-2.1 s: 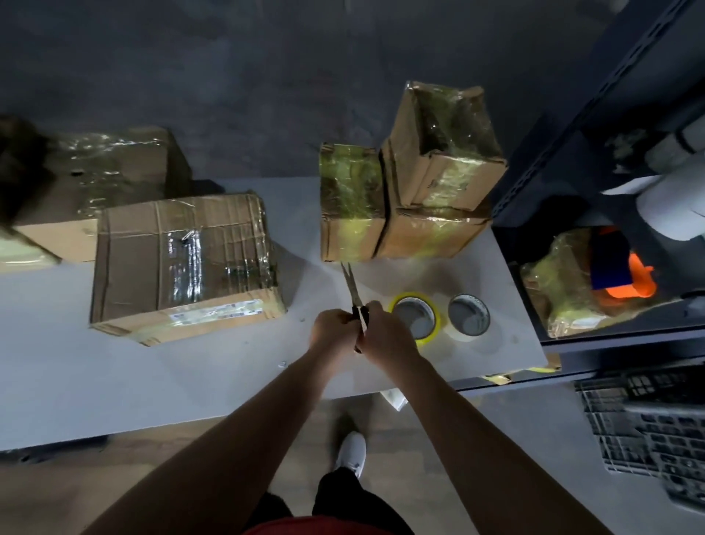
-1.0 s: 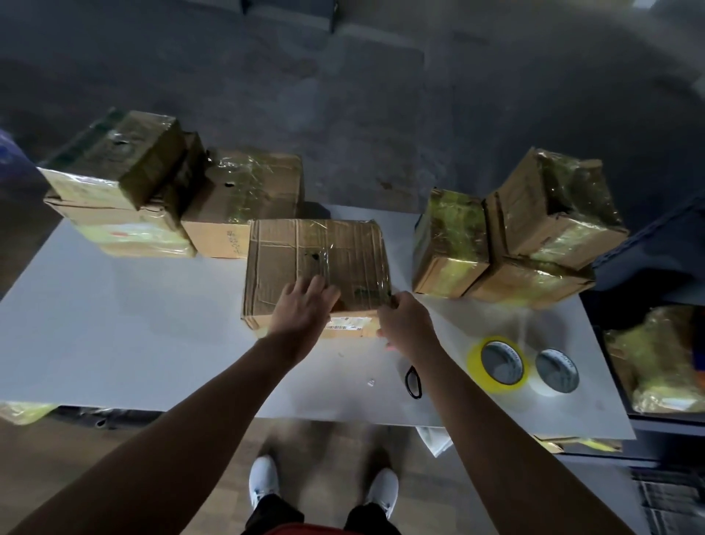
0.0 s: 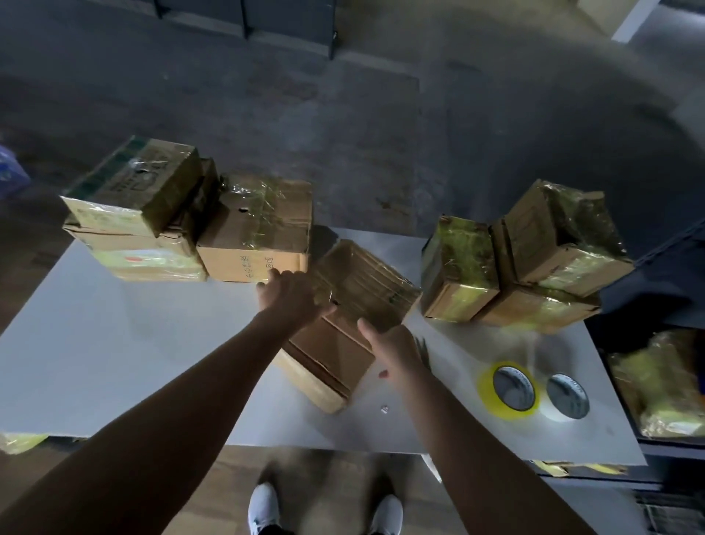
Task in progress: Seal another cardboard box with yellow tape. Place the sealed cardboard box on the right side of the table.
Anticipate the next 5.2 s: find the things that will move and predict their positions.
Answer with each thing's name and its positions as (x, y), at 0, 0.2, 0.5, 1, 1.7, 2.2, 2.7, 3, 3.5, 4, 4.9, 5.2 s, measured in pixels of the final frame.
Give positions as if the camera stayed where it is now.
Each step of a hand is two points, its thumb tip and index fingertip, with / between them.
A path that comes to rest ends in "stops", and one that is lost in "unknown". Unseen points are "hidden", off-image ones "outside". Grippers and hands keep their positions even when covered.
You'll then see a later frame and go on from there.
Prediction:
creased cardboard box with white labels: (344, 322) (345, 326) (350, 326) (350, 329) (374, 270) (389, 254) stops
brown cardboard box with a small hole: (258, 227) (258, 227) (258, 227) (258, 227) (258, 227) (258, 227) (258, 224) (261, 224) (277, 277) (281, 323) (274, 326) (274, 326)
yellow tape roll: (510, 389) (510, 389) (510, 389) (510, 389) (510, 389) (510, 389) (510, 389) (510, 389) (510, 389) (510, 389) (509, 384) (454, 366)
left hand: (335, 304)/(301, 281) (340, 310)/(300, 294) (350, 304)/(316, 305) (331, 290)/(311, 309) (349, 236)/(339, 254) (372, 242)/(365, 229) (324, 211)/(318, 204) (233, 225)/(223, 216) (251, 261)/(219, 265) (255, 308)/(215, 299) (442, 371)/(438, 369) (414, 349)/(416, 344)
right hand: (361, 319)/(381, 335) (372, 317)/(396, 325) (355, 310)/(407, 317) (390, 309)/(388, 339) (409, 243)/(422, 259) (416, 254)/(431, 236) (341, 215)/(341, 216) (286, 232)/(291, 219) (301, 267)/(315, 257) (322, 316)/(332, 300) (496, 393)/(491, 400) (464, 372)/(465, 363)

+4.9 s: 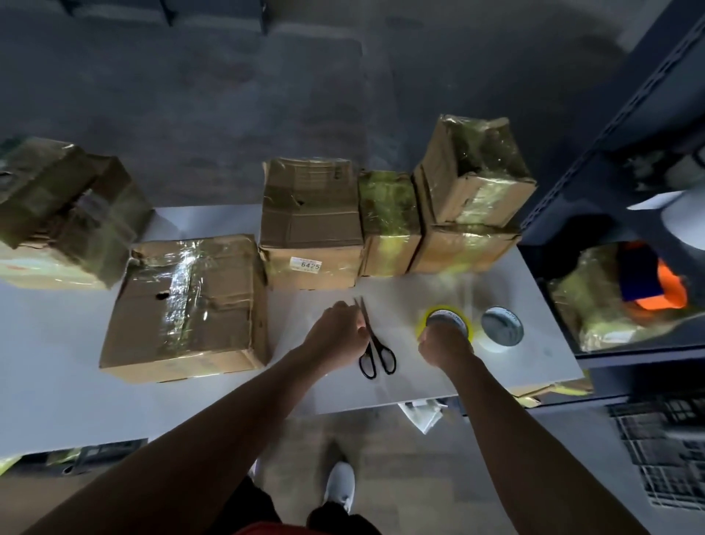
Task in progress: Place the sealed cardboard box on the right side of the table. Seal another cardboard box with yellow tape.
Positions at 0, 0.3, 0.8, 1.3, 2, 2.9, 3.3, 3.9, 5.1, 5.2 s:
yellow tape roll: (445, 327) (387, 318) (280, 301) (241, 289) (232, 280) (225, 277) (230, 271) (221, 274) (217, 276) (214, 278)
left hand: (360, 323)/(360, 322) (330, 306)/(335, 302) (240, 266)/(241, 278) (172, 265)/(184, 274) (162, 260)/(163, 263) (150, 250)/(168, 274) (165, 250)/(175, 255) (155, 269)/(148, 259) (150, 282)/(152, 286) (151, 281)/(145, 288)
right hand: (427, 336)/(425, 344) (387, 321)/(387, 312) (271, 299)/(261, 287) (216, 281)/(201, 273) (205, 266)/(186, 257) (194, 263)/(175, 252) (199, 259)/(182, 245) (185, 259)/(172, 245) (174, 263)/(162, 247) (172, 267)/(162, 248)

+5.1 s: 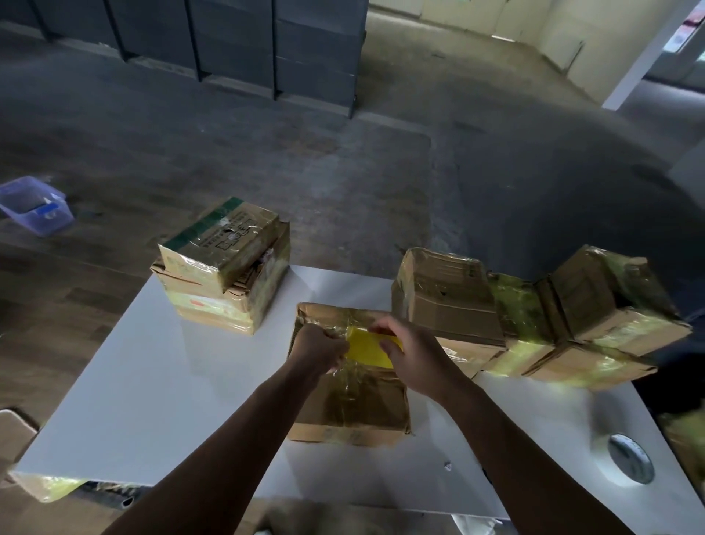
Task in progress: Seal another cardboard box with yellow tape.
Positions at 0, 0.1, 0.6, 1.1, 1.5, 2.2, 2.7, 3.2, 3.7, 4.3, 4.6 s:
yellow tape roll: (371, 347) (371, 350) (382, 352) (397, 347) (405, 348) (407, 347) (402, 345) (396, 351) (383, 354) (363, 355) (359, 343)
left hand: (340, 348)/(344, 353) (341, 348)/(344, 355) (357, 343)/(358, 352) (364, 344)/(368, 354) (375, 340)/(376, 357) (380, 333)/(381, 342) (375, 328)/(361, 314) (368, 325)/(370, 335) (332, 323)/(334, 336) (307, 329)/(304, 343) (283, 331)/(278, 348)
right hand: (378, 340)/(368, 323) (376, 343)/(367, 324) (384, 349)/(380, 329) (406, 343)/(399, 323) (415, 343)/(407, 325) (417, 342)/(408, 327) (411, 338)/(402, 324) (401, 339)/(391, 325) (366, 331)/(374, 335) (360, 344)/(366, 334) (333, 316)/(362, 331)

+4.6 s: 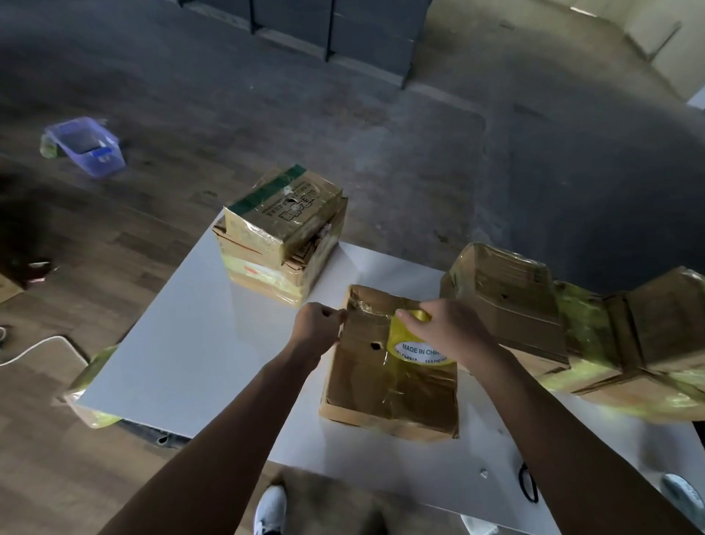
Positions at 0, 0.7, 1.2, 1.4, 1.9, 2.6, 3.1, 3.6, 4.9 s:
brown cardboard box with a small hole: (392, 364) (392, 364) (392, 364) (392, 364) (392, 364) (392, 364) (392, 364) (392, 364) (376, 353)
yellow tape roll: (420, 339) (393, 341) (392, 341) (392, 340) (439, 346) (436, 350) (462, 366) (473, 372) (471, 376)
left hand: (339, 313)/(334, 330) (331, 334)/(329, 347) (326, 336)/(326, 345) (352, 324)/(339, 334) (349, 325)/(335, 334) (391, 371)/(387, 328) (395, 374)/(379, 326) (428, 390)/(411, 344) (430, 380)/(414, 332)
right hand: (397, 308)/(424, 327) (369, 308)/(387, 327) (373, 304)/(391, 310) (374, 305)/(386, 309) (420, 313)/(431, 329) (448, 325)/(444, 341) (449, 330)/(459, 331) (483, 351)/(483, 370) (468, 346)/(477, 368)

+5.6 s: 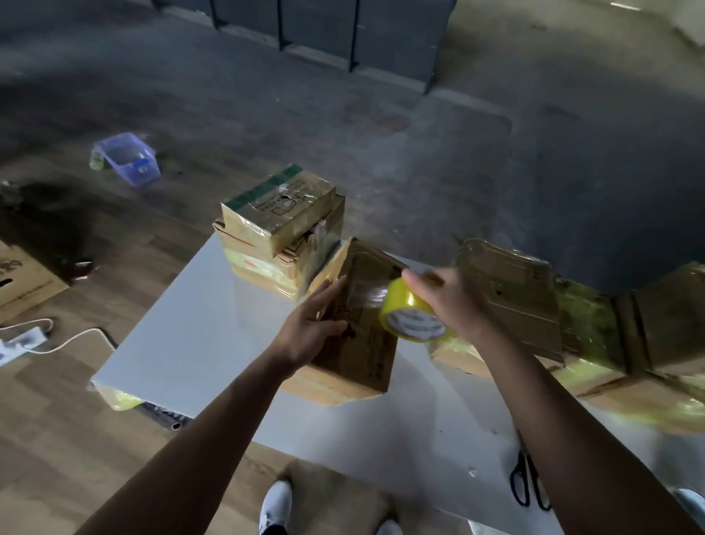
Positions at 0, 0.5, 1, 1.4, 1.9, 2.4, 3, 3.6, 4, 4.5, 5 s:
brown cardboard box with a small hole: (345, 325) (354, 327) (357, 327) (357, 326) (358, 339) (342, 352) (339, 357) (339, 357) (339, 357) (339, 357) (357, 368)
yellow tape roll: (413, 310) (405, 301) (454, 336) (417, 347) (411, 326) (343, 318) (367, 333) (381, 338) (407, 351) (428, 361) (447, 412)
left hand: (344, 327)/(352, 276) (342, 322)/(346, 270) (377, 334)/(368, 283) (407, 349)/(368, 287) (373, 328)/(343, 284) (295, 336)/(296, 301) (316, 348)/(306, 310) (357, 372)/(339, 317) (358, 367)/(340, 315) (396, 390)/(366, 327) (424, 399)/(375, 345)
right hand: (403, 271)/(413, 292) (426, 274)/(421, 292) (434, 297)/(464, 322) (403, 312)/(413, 324) (403, 292)/(425, 315) (352, 296)/(358, 308) (352, 305)/(374, 326) (391, 316)/(388, 340) (399, 316)/(416, 340) (431, 329)/(442, 355) (434, 382)/(456, 406)

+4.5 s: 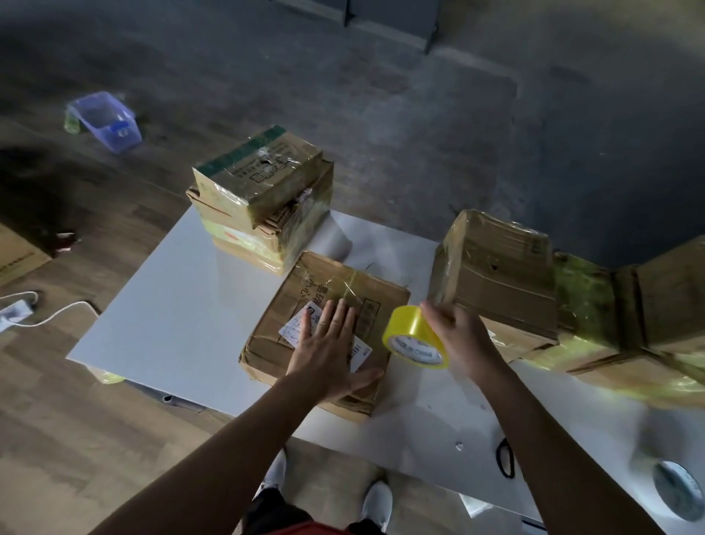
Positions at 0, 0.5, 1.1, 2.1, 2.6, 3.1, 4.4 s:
brown cardboard box with a small hole: (325, 333) (342, 344) (315, 316) (292, 309) (285, 306) (287, 307) (326, 315)
yellow tape roll: (416, 338) (435, 388) (400, 307) (339, 277) (362, 319) (360, 316) (392, 331)
left hand: (382, 367)/(353, 302) (411, 375)/(362, 320) (325, 302)/(302, 269) (288, 287)/(296, 240) (303, 291)/(276, 239) (340, 327)/(301, 250) (337, 303)/(327, 249)
right hand: (420, 304)/(431, 331) (422, 357)/(444, 381) (402, 272)/(418, 301) (351, 239)/(364, 267) (353, 285)/(383, 304) (353, 282)/(376, 303) (394, 297)/(408, 326)

